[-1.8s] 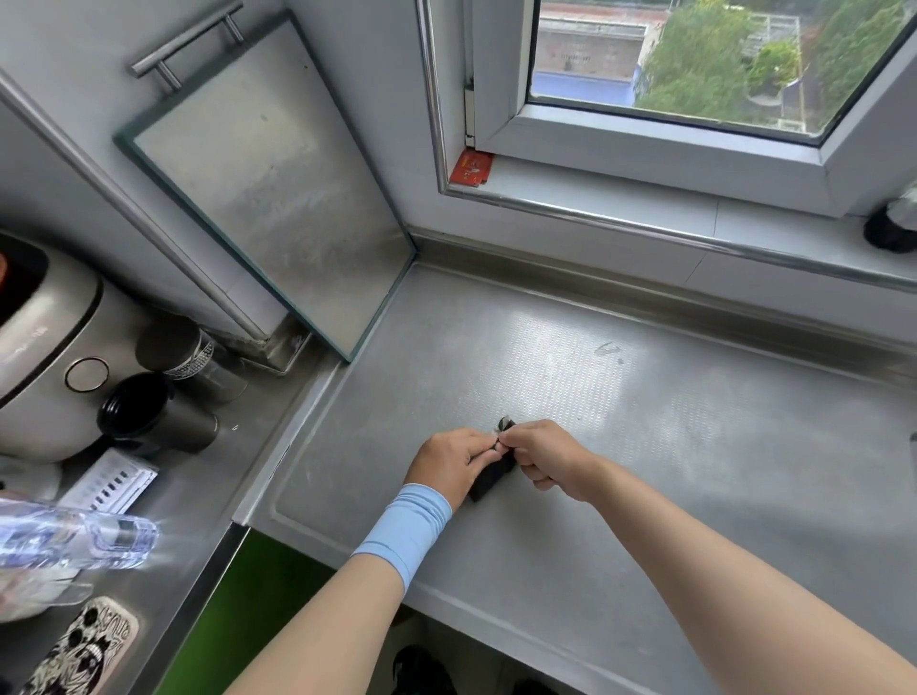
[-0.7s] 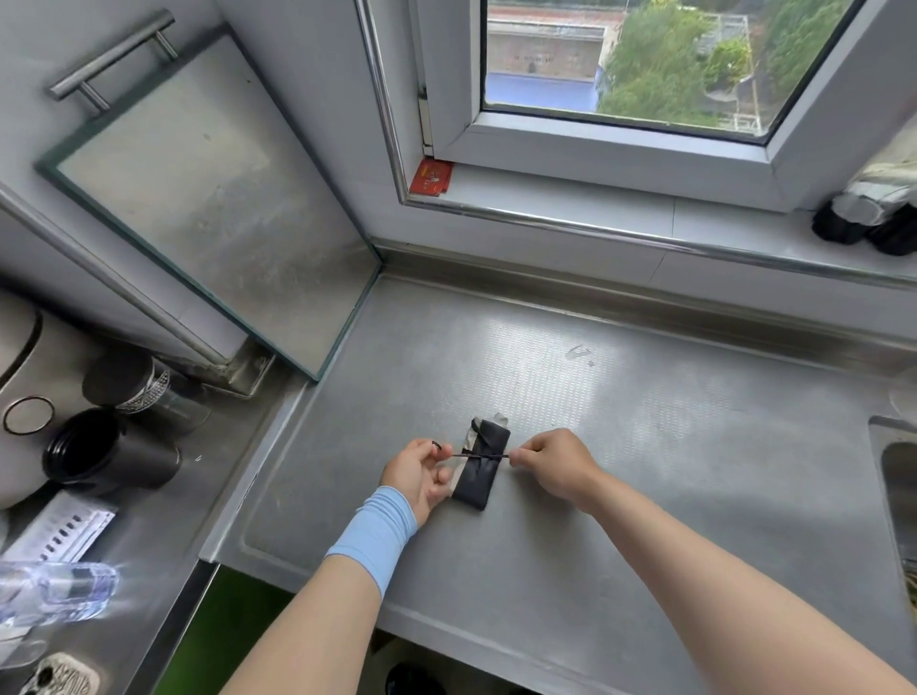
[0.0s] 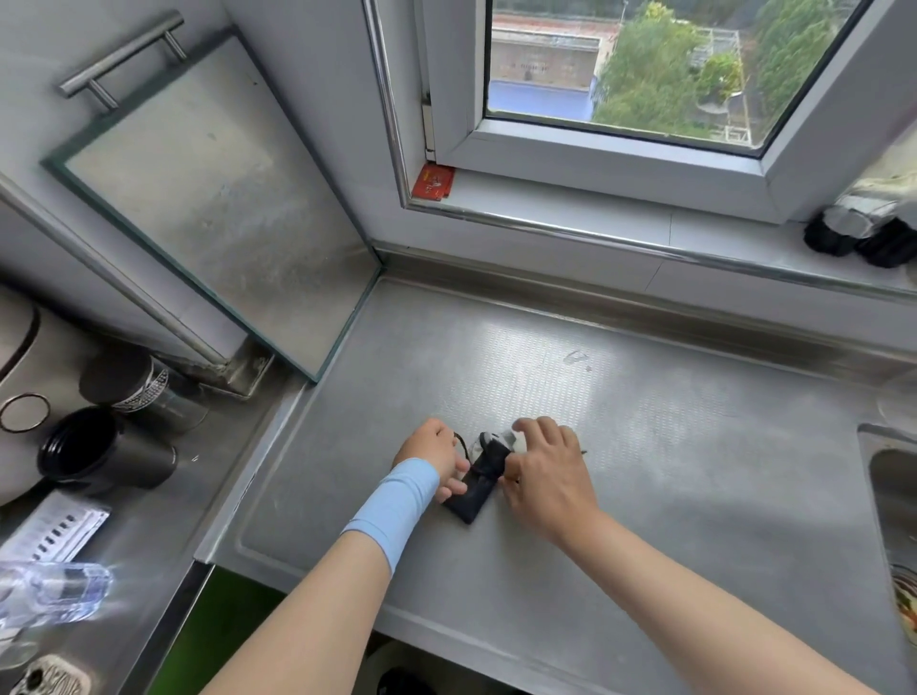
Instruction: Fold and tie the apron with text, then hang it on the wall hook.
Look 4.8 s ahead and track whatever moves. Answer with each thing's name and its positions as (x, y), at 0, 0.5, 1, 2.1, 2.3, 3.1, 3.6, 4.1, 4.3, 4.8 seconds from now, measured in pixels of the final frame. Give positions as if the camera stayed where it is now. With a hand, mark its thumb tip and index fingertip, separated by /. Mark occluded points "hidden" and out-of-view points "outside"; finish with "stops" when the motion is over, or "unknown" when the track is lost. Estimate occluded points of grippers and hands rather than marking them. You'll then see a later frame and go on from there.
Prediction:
folded black and beige apron: (480, 476) (485, 494) (479, 504) (477, 477) (479, 484) (496, 480) (505, 483) (508, 496) stops
left hand: (441, 436)/(454, 444) (478, 451)/(484, 463) (479, 531)/(454, 541) (461, 456)/(466, 472) (481, 448)/(486, 459) (504, 456)/(501, 467) (506, 451)/(492, 470) (516, 478)/(516, 479) (516, 471)/(523, 463) (499, 479)/(506, 486)
right hand: (505, 482)/(514, 484) (511, 489)/(483, 474) (516, 493)/(512, 501) (488, 468)/(476, 469) (493, 467)/(478, 471) (501, 446)/(501, 452) (531, 459)/(532, 473) (521, 471)/(529, 473) (528, 487)/(534, 489) (515, 493)/(505, 470)

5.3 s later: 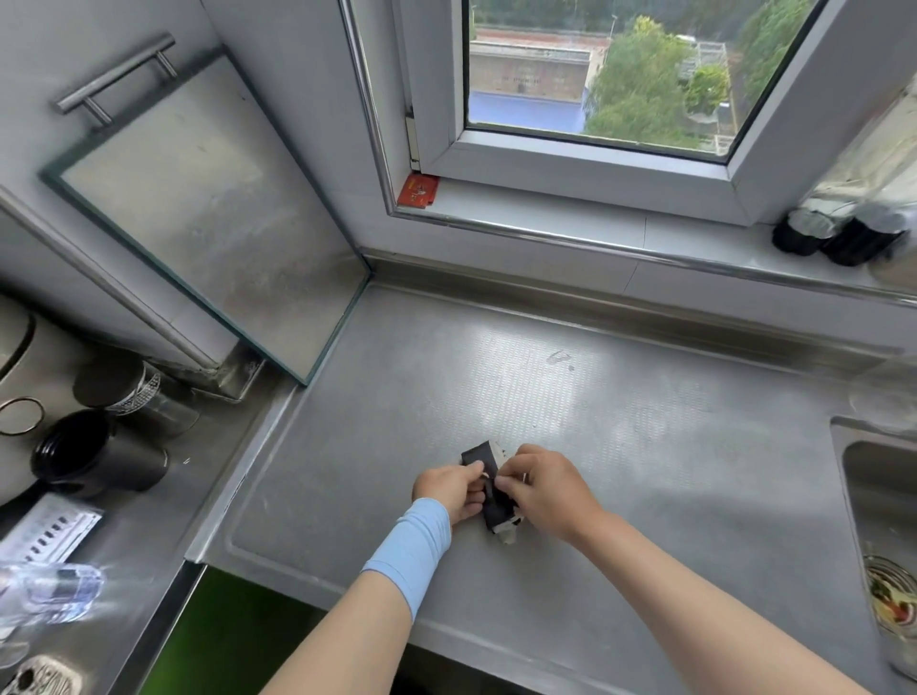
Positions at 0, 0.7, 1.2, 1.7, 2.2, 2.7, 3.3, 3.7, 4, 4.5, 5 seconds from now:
folded black and beige apron: (493, 492) (495, 484) (494, 484) (471, 398) (334, 133) outside hidden hidden hidden hidden hidden
left hand: (482, 468)/(485, 477) (465, 470)/(472, 474) (459, 446)/(473, 461) (458, 414)/(444, 373) (312, 150)/(326, 114) outside unknown
right hand: (500, 479)/(500, 487) (521, 486)/(525, 497) (513, 451)/(520, 469) (487, 382)/(491, 399) (362, 107)/(300, 91) outside unknown

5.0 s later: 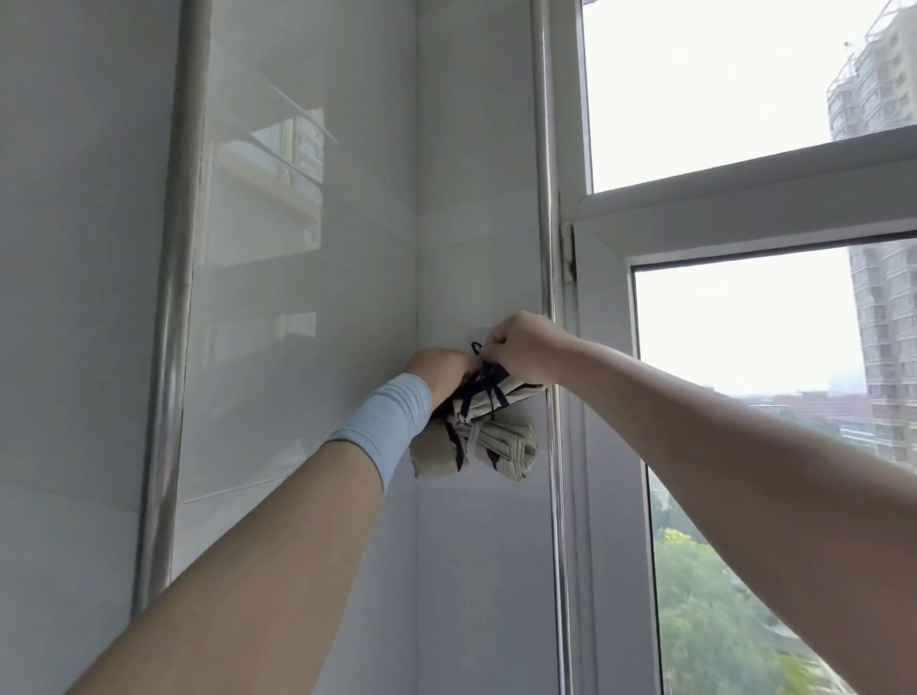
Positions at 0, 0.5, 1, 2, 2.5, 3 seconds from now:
folded black and beige apron: (493, 393) (504, 386) (491, 392) (494, 413) stops
rolled beige apron with black ties: (441, 447) (459, 445) (459, 445) (459, 445) (451, 467) (454, 472)
left hand: (470, 359)/(479, 367) (476, 351)/(476, 354) (467, 363)/(460, 375) (483, 408)/(477, 396) (486, 451)/(480, 397) (486, 462)/(467, 416)
right hand: (486, 348)/(490, 367) (486, 343)/(494, 359) (506, 349)/(512, 350) (521, 384)/(521, 410) (530, 433)/(500, 376) (529, 418)/(480, 387)

